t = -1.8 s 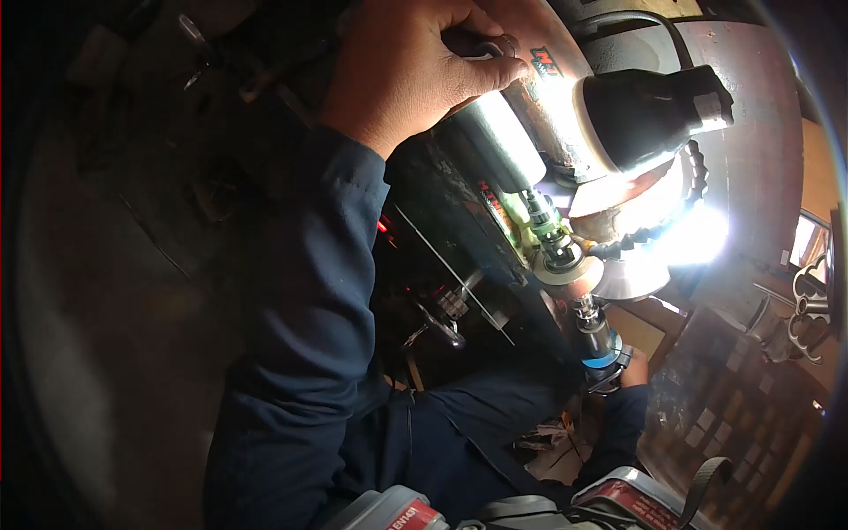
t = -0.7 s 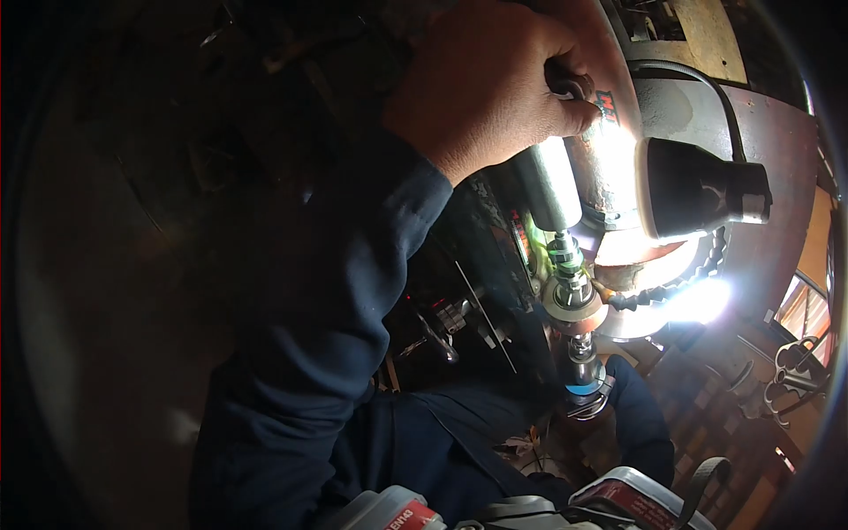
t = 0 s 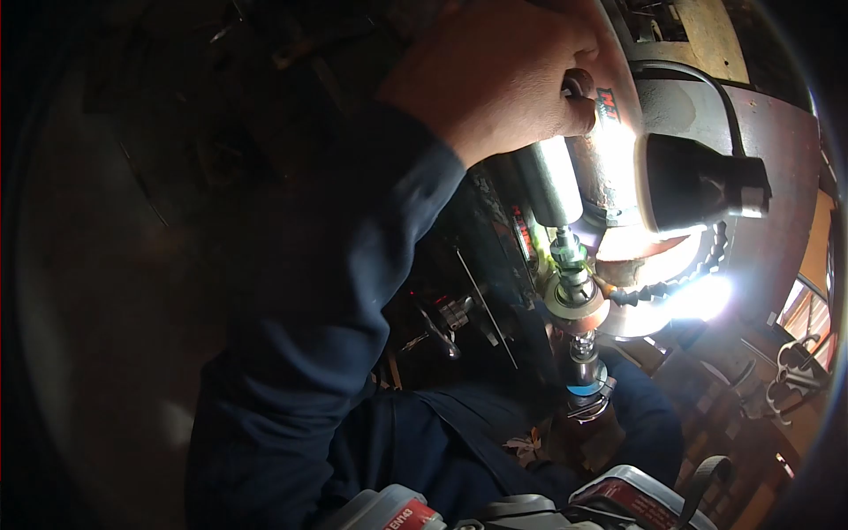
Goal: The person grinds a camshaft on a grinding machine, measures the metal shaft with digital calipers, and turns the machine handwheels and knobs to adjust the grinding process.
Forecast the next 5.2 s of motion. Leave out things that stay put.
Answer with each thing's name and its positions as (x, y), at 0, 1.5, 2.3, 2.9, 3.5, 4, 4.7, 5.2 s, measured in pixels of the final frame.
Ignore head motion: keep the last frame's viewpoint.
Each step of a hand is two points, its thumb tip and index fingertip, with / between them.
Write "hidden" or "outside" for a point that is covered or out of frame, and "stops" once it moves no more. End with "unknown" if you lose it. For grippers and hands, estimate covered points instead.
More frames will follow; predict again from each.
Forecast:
chrome spoked handwheel: (588, 404) (570, 389) (586, 409) (586, 409) (586, 411) (578, 405) (588, 411) (584, 410)
steel camshaft: (574, 281) (516, 251) (513, 242) (514, 236) (511, 236) (508, 228) (557, 301) (558, 301)
left hand: (586, 98)/(569, 70) (532, 362)/(564, 296) (540, 357)/(575, 301) (540, 357)/(574, 302) (537, 355)/(567, 297) (539, 357)/(570, 299) (612, 162)/(623, 111) (523, 29)/(497, 12)
right hand: (573, 331)/(577, 330) (599, 386)/(594, 380) (599, 414)/(609, 405) (593, 417)/(606, 409) (603, 416)/(612, 409) (572, 421)/(584, 416) (597, 420)/(594, 416) (489, 467)/(493, 463)

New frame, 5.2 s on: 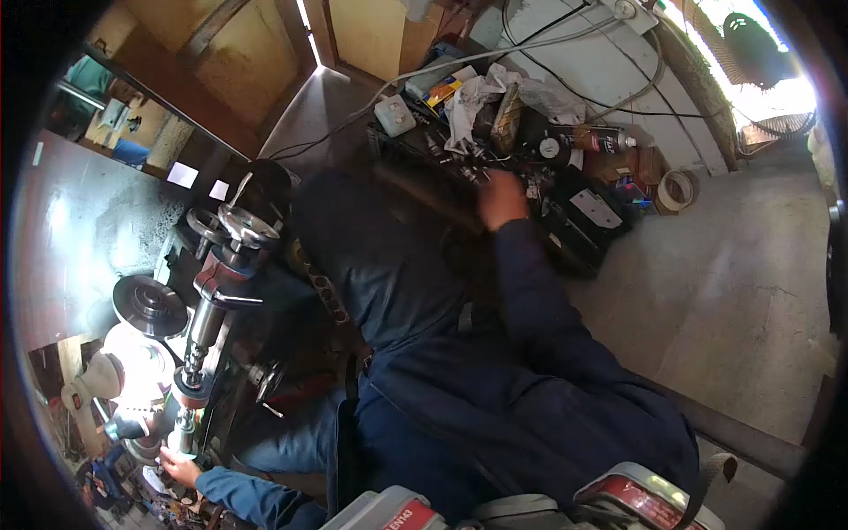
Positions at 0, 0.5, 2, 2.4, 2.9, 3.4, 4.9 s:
green digital calipers: hidden (573, 213) (227, 343) (185, 292) (228, 167) (205, 204) (198, 428)
left hand: (161, 448)/(162, 444) (163, 448)/(165, 443) (162, 450)/(167, 453) (163, 449)/(166, 454) (163, 449)/(166, 455) stops
right hand: (489, 186)/(487, 173) (582, 232)/(586, 224) (235, 373)/(256, 337) (209, 326)/(217, 288) (247, 207)/(274, 191) (225, 240)/(246, 205) (211, 442)/(221, 442)

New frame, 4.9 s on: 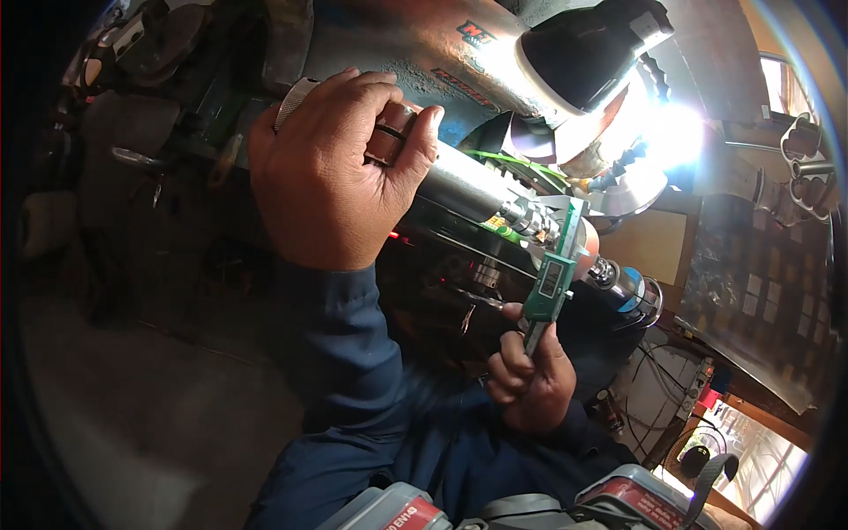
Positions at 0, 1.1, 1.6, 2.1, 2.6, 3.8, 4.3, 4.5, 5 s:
right hand: (560, 320)/(506, 306) (554, 314)/(502, 342) (558, 313)/(512, 349) stops

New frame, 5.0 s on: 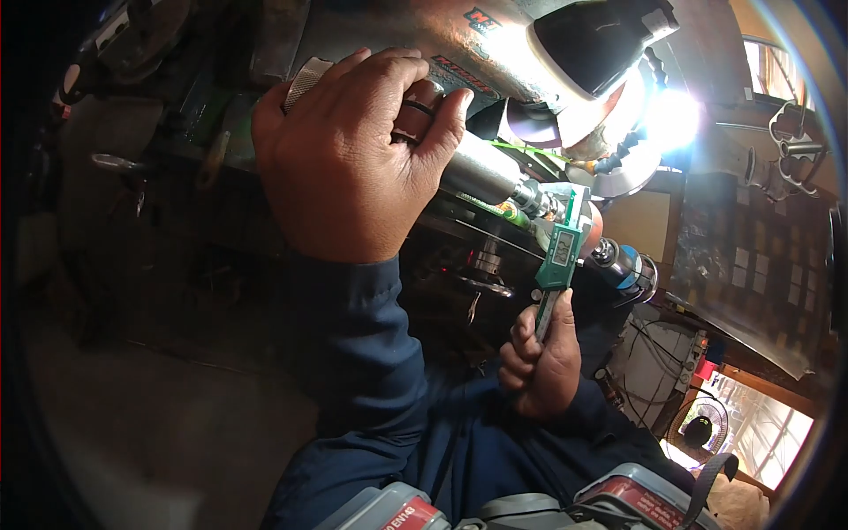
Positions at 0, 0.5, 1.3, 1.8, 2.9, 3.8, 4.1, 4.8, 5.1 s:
green digital calipers: (563, 249) (667, 330) (614, 401) hidden hidden hidden hidden hidden hidden
left hand: (449, 92)/(424, 66) (467, 86)/(443, 60) (348, 5)/(315, 7) (334, 13)/(337, 1) (455, 31)/(409, 37) (459, 29)/(415, 39) (459, 33)/(416, 42) (434, 33)/(414, 33) (465, 37)/(434, 27)
right hand: (573, 288)/(530, 329) (632, 378)/(593, 351) (614, 401)/(605, 407) (557, 399)/(551, 407) (501, 293)/(476, 253) unknown

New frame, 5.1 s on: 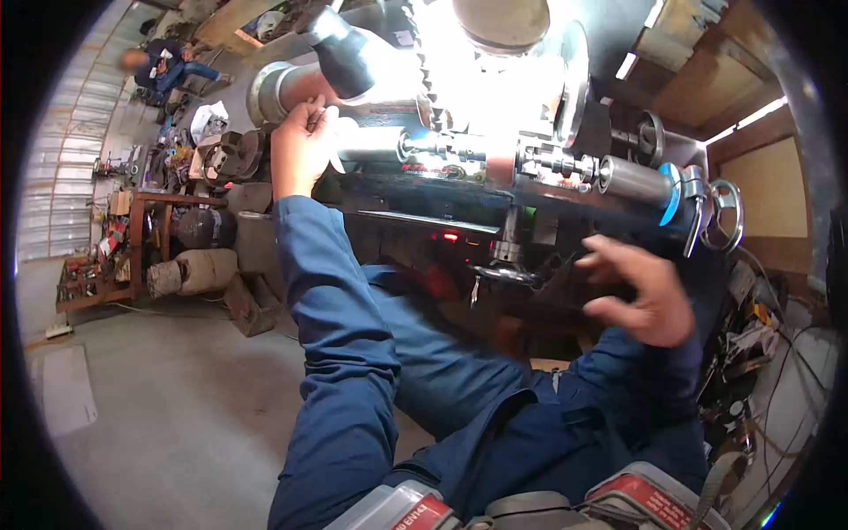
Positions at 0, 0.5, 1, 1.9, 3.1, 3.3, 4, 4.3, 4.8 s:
steel camshaft: (473, 154) (469, 150) (462, 151) (463, 149) (473, 145) (481, 146) (522, 145) (521, 146) (507, 152)
right hand: (601, 305)/(600, 245) (708, 223)/(729, 196) (697, 220)/(717, 202) (692, 225)/(711, 206) (724, 168)/(720, 164) (714, 170)/(711, 175) (703, 166)/(715, 186) (717, 163)/(717, 178) (739, 184)/(736, 171)

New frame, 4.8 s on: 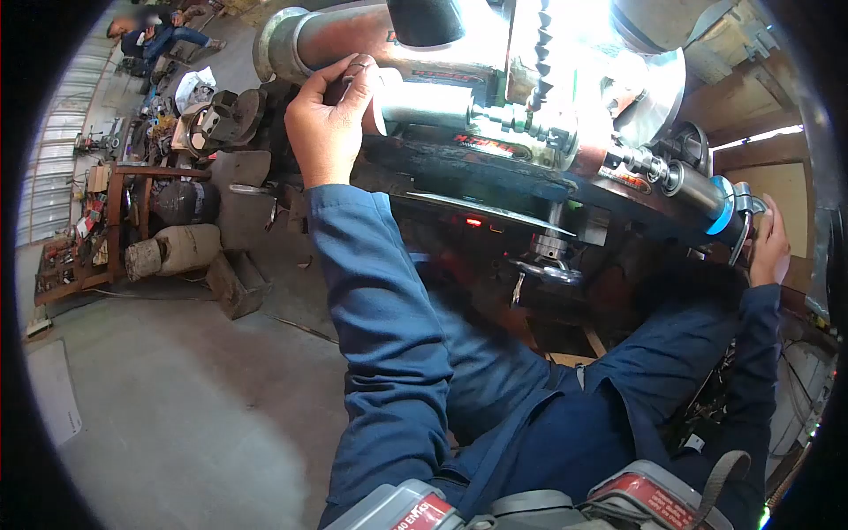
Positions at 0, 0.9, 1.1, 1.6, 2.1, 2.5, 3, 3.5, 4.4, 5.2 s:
steel camshaft: (551, 138) (550, 129) (549, 127) (544, 135) (524, 137) (502, 135) (505, 136) (524, 134) (512, 134) (515, 144)
right hand: (769, 211)/(767, 197) (743, 254)/(739, 237) (742, 239)/(731, 219) (736, 207)/(750, 206) (739, 203)/(754, 202) (719, 234)/(731, 225) (739, 253)/(760, 241) (766, 232)/(772, 208) (750, 199)/(741, 198) (736, 208)/(735, 207)

